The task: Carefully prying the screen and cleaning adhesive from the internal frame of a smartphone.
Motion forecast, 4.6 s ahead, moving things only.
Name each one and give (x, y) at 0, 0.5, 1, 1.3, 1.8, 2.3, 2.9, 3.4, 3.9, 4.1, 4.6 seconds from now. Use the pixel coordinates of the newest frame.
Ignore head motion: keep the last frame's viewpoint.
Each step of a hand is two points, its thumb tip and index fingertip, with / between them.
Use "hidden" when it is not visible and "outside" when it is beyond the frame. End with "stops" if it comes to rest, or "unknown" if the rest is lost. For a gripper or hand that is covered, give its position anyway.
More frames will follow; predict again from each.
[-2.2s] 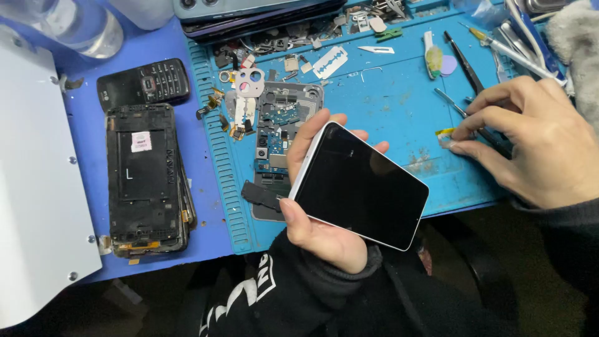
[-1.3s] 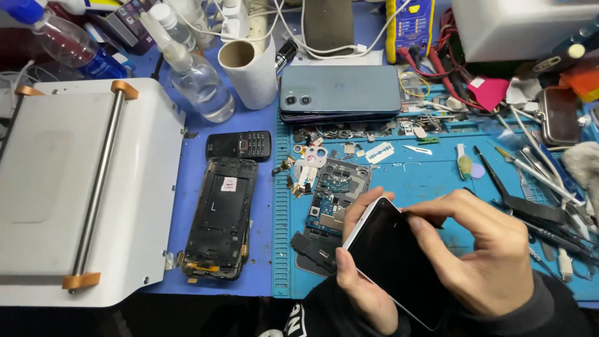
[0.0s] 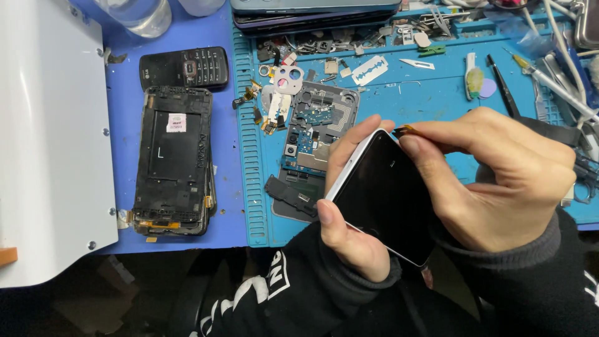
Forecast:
white-framed smartphone: (382, 197) (380, 197) (377, 193) (386, 210) (383, 213) (387, 214) (388, 199) (394, 194) (394, 196) (396, 194) (396, 191)
razor blade with yellow tape: (406, 130) (399, 132) (403, 128) (401, 135) (403, 138) (407, 142) (409, 146) (422, 159) (435, 175) (438, 178) (457, 204)
left hand: (315, 203)/(372, 131) (313, 204)/(375, 132) (317, 206)/(375, 124) (323, 210)/(378, 127) (323, 219)/(378, 131) (320, 218)/(382, 133) (324, 209)/(371, 130) (322, 203)/(378, 134) (309, 209)/(357, 131) (310, 209)/(357, 128) (313, 199)/(351, 124)
right hand: (414, 132)/(418, 121) (408, 133)/(410, 120) (409, 131)/(412, 109) (412, 143)/(415, 120) (410, 150)/(415, 133) (416, 155)/(421, 137) (414, 155)/(420, 143) (428, 166)/(433, 153) (434, 184)/(438, 169) (440, 185)/(442, 172) (463, 213)/(464, 202)

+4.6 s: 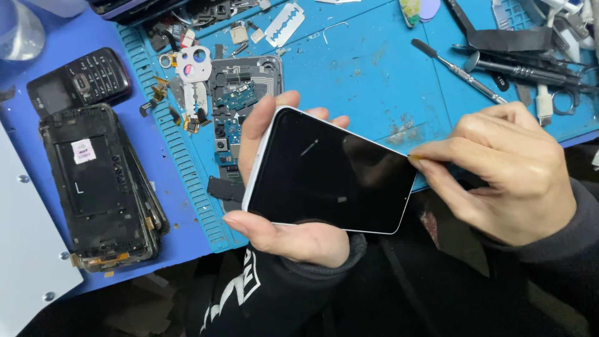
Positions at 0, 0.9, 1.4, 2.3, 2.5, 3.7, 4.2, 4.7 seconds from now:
white-framed smartphone: (328, 172) (326, 172) (322, 174) (310, 185) (303, 185) (268, 201) (277, 199) (283, 199)
razor blade with yellow tape: (415, 158) (409, 158) (402, 155) (394, 143) (391, 139) (304, 129) (313, 127) (327, 131)
left hand: (217, 218)/(264, 101) (215, 197)/(264, 103) (216, 200)/(262, 106) (205, 215)/(273, 117) (198, 218)/(269, 113) (183, 240)/(274, 115) (201, 238)/(285, 120) (200, 246)/(282, 123)
right hand: (423, 166)/(420, 155) (413, 158)/(417, 153) (401, 153)/(407, 150) (409, 176)/(425, 168) (393, 136)/(388, 123) (310, 130)/(298, 120) (316, 123)/(313, 118) (339, 134)/(321, 119)

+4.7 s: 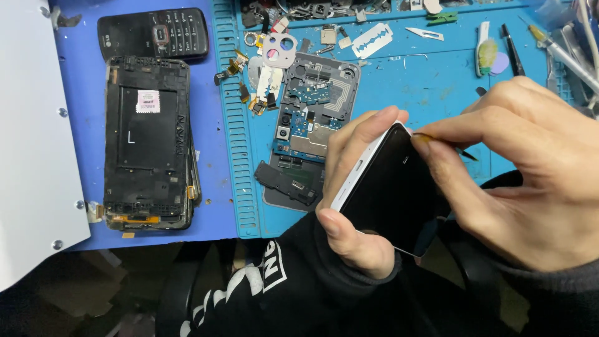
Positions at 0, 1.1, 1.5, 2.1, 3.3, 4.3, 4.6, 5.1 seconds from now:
white-framed smartphone: (391, 189) (396, 190) (387, 183) (385, 178) (383, 174) (389, 197) (388, 194) (377, 164)
razor blade with yellow tape: (427, 139) (443, 165) (444, 175) (454, 188) (442, 164) (444, 192) (444, 191) (450, 186)
left hand: (318, 213)/(385, 122) (310, 216)/(385, 116) (291, 199)/(364, 112) (286, 187)/(344, 103) (285, 164)/(354, 88) (295, 168)/(363, 96) (295, 166)/(362, 96) (288, 151)/(349, 85)
right hand: (434, 144)/(430, 126) (447, 172)/(445, 155) (447, 183)/(447, 168) (462, 197)/(464, 183) (443, 162)/(449, 159) (447, 201)/(455, 190) (450, 201)/(454, 190) (451, 186)/(457, 182)

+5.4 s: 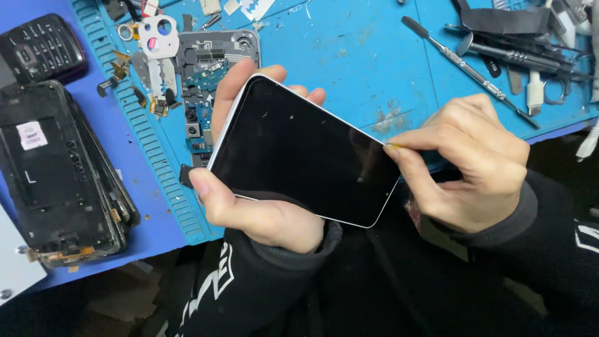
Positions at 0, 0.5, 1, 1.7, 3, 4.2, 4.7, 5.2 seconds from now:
white-framed smartphone: (301, 153) (308, 153) (304, 159) (304, 164) (247, 187) (243, 190) (257, 185) (261, 184)
razor blade with yellow tape: (396, 146) (394, 144) (396, 155) (390, 160) (310, 80) (315, 87) (315, 91) (324, 101)
left hand: (178, 170)/(246, 74) (185, 172)/(252, 76) (184, 177)/(253, 85) (191, 175)/(266, 85) (161, 212)/(260, 98) (155, 220)/(258, 97) (173, 216)/(267, 101) (176, 216)/(272, 102)
right hand: (393, 149)/(398, 142) (392, 146)/(399, 141) (397, 157)/(399, 149) (394, 157)/(396, 152) (306, 81)/(308, 88) (315, 95)/(314, 91) (316, 104)/(316, 96) (324, 112)/(323, 102)

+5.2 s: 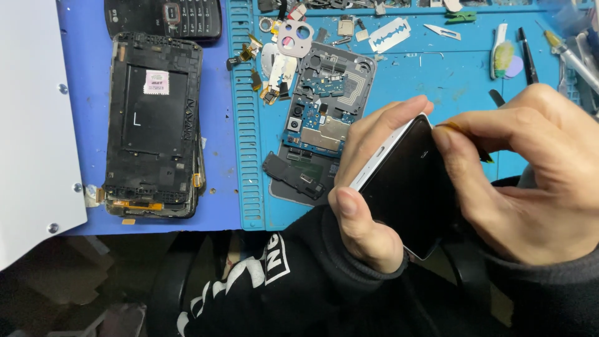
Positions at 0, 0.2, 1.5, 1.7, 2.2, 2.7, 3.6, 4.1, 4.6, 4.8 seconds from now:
white-framed smartphone: (405, 185) (407, 184) (411, 181) (412, 179) (403, 176) (402, 171) (406, 177) (404, 177) (400, 174) (405, 175)
razor blade with yellow tape: (454, 129) (459, 138) (458, 177) (458, 180) (458, 189) (465, 199) (457, 181) (452, 175) (452, 171) (463, 166)
left hand: (342, 193)/(410, 117) (342, 189)/(415, 115) (330, 181)/(399, 111) (327, 177)/(396, 111) (307, 177)/(377, 112) (308, 161)/(370, 102) (326, 164)/(385, 96) (320, 162)/(385, 96) (318, 152)/(386, 92) (321, 161)/(387, 95)
right hand: (447, 138)/(454, 130) (452, 145)/(458, 133) (464, 180)/(467, 168) (463, 186)/(472, 174) (463, 198)/(467, 183) (467, 207)/(473, 195) (459, 182)/(467, 180) (453, 177)/(463, 173) (454, 170)/(462, 168) (453, 161)/(468, 156)

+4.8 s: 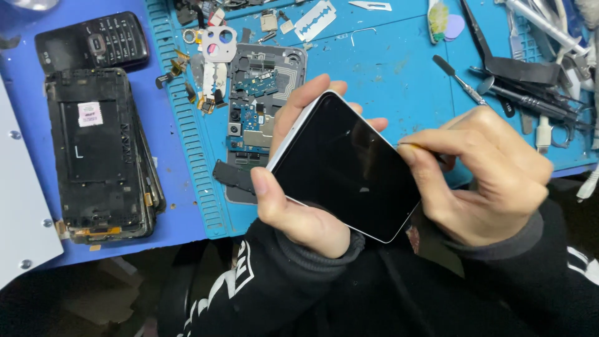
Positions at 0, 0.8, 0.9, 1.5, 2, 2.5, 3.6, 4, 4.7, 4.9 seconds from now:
white-framed smartphone: (344, 168) (356, 179) (360, 186) (361, 186) (359, 180) (356, 178) (349, 158) (350, 158) (347, 162) (347, 164)
razor blade with yellow tape: (414, 147) (434, 110) stops
black plastic strip: (522, 70) (542, 71) (546, 79) (561, 78) (566, 113) (529, 151) (495, 189) (478, 190) (462, 193) (462, 194)
left hand: (244, 172)/(321, 89) (252, 186)/(325, 95) (256, 184)/(332, 98) (248, 171)/(332, 78) (246, 152)/(316, 65) (238, 151)/(311, 62) (236, 163)/(290, 75) (242, 159)/(290, 75) (235, 174)/(291, 81) (236, 185)/(297, 89)
right hand: (404, 142)/(414, 136) (507, 79)/(523, 42) (501, 84)/(521, 47) (523, 75)/(531, 54) (507, 100)/(506, 80) (485, 124)/(478, 107) (446, 168)/(451, 156) (434, 178)/(440, 161) stops

